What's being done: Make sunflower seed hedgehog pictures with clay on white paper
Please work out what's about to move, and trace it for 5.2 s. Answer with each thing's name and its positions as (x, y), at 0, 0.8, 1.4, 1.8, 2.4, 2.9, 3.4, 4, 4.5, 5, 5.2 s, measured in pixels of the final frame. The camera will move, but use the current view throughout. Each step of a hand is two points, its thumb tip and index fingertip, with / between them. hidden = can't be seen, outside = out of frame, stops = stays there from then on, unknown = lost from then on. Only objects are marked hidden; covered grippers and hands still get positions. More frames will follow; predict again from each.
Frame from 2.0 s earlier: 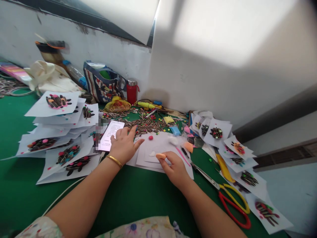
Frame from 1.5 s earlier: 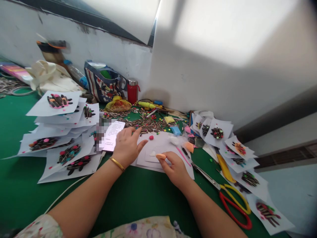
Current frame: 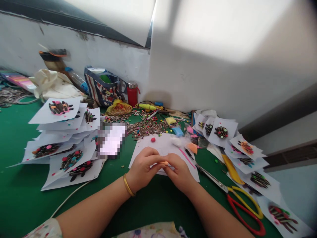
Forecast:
left hand: (164, 165)/(168, 158) (164, 164)/(167, 161) (165, 166)/(169, 157) (161, 161)/(164, 151) (144, 141)/(136, 129) (144, 140)/(137, 127) (164, 164)/(168, 156) (165, 164)/(166, 161) (165, 165)/(167, 164) (165, 165)/(167, 164) (166, 168)/(169, 161)
right hand: (163, 165)/(158, 161) (161, 166)/(157, 163) (162, 166)/(160, 168) (163, 163)/(160, 163) (164, 163)/(159, 162) (163, 163)/(158, 163) (163, 163)/(162, 165) (163, 165)/(162, 167) (162, 168)/(159, 169) (162, 167)/(158, 166) (162, 167)/(161, 171)

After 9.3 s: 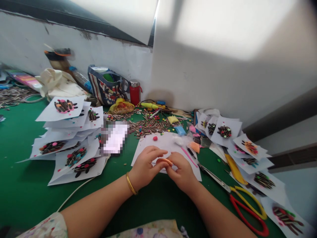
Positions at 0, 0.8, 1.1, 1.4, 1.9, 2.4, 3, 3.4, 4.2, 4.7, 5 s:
left hand: (167, 162)/(169, 156) (167, 164)/(169, 161) (167, 163)/(168, 159) (166, 161)/(165, 161) (145, 138)/(139, 127) (146, 136)/(139, 127) (166, 161)/(169, 161) (166, 161)/(169, 162) (167, 163)/(170, 158) (168, 164)/(169, 160) (168, 163)/(169, 157)

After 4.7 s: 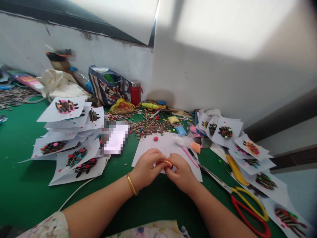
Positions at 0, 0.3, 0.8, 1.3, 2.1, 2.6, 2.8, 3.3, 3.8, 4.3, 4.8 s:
left hand: (169, 164)/(170, 161) (168, 163)/(170, 158) (168, 162)/(168, 164) (168, 161)/(168, 162) (167, 161)/(170, 162) (168, 162)/(170, 158) (168, 161)/(170, 164) (168, 161)/(169, 162) (158, 151)/(157, 140) (145, 137)/(138, 128) (148, 140)/(141, 130)

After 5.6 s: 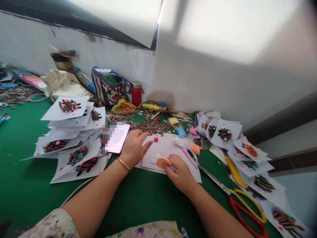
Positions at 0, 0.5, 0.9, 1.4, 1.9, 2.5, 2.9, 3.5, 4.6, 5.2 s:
left hand: (152, 142)/(150, 134) (166, 158)/(166, 158) (166, 157)/(165, 159) (168, 162)/(169, 157) (165, 158)/(166, 159) (166, 159)/(168, 158) (169, 161)/(167, 159) (168, 159)/(166, 162) (166, 158)/(165, 153) (168, 159)/(165, 158)
right hand: (165, 163)/(166, 170) (167, 161)/(165, 165) (168, 159)/(167, 165) (165, 163)/(166, 168) (169, 159)/(167, 161) (169, 159)/(168, 159) (172, 159)/(169, 155) (167, 162)/(165, 152) (168, 162)/(165, 151) (169, 159)/(167, 158)

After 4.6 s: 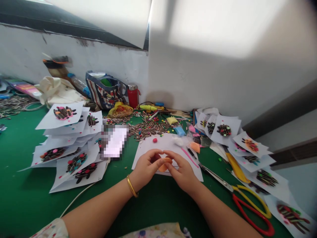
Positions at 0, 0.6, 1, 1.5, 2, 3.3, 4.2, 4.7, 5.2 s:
flattened orange clay disc: (164, 165) (166, 163) (163, 162) (164, 165) (164, 172) (167, 158) (166, 158) (165, 161) (166, 161)
left hand: (165, 160)/(164, 155) (167, 160)/(164, 159) (167, 162)/(164, 161) (166, 159)/(165, 160) (170, 166)/(170, 167) (156, 152)/(151, 137) (163, 157)/(162, 149) (146, 142)/(142, 132) (146, 146)/(139, 135)
right hand: (167, 164)/(164, 153) (168, 160)/(166, 159) (169, 160)/(166, 160) (170, 162)/(164, 154) (168, 167)/(159, 160) (171, 155)/(170, 156) (169, 158)/(167, 158) stops

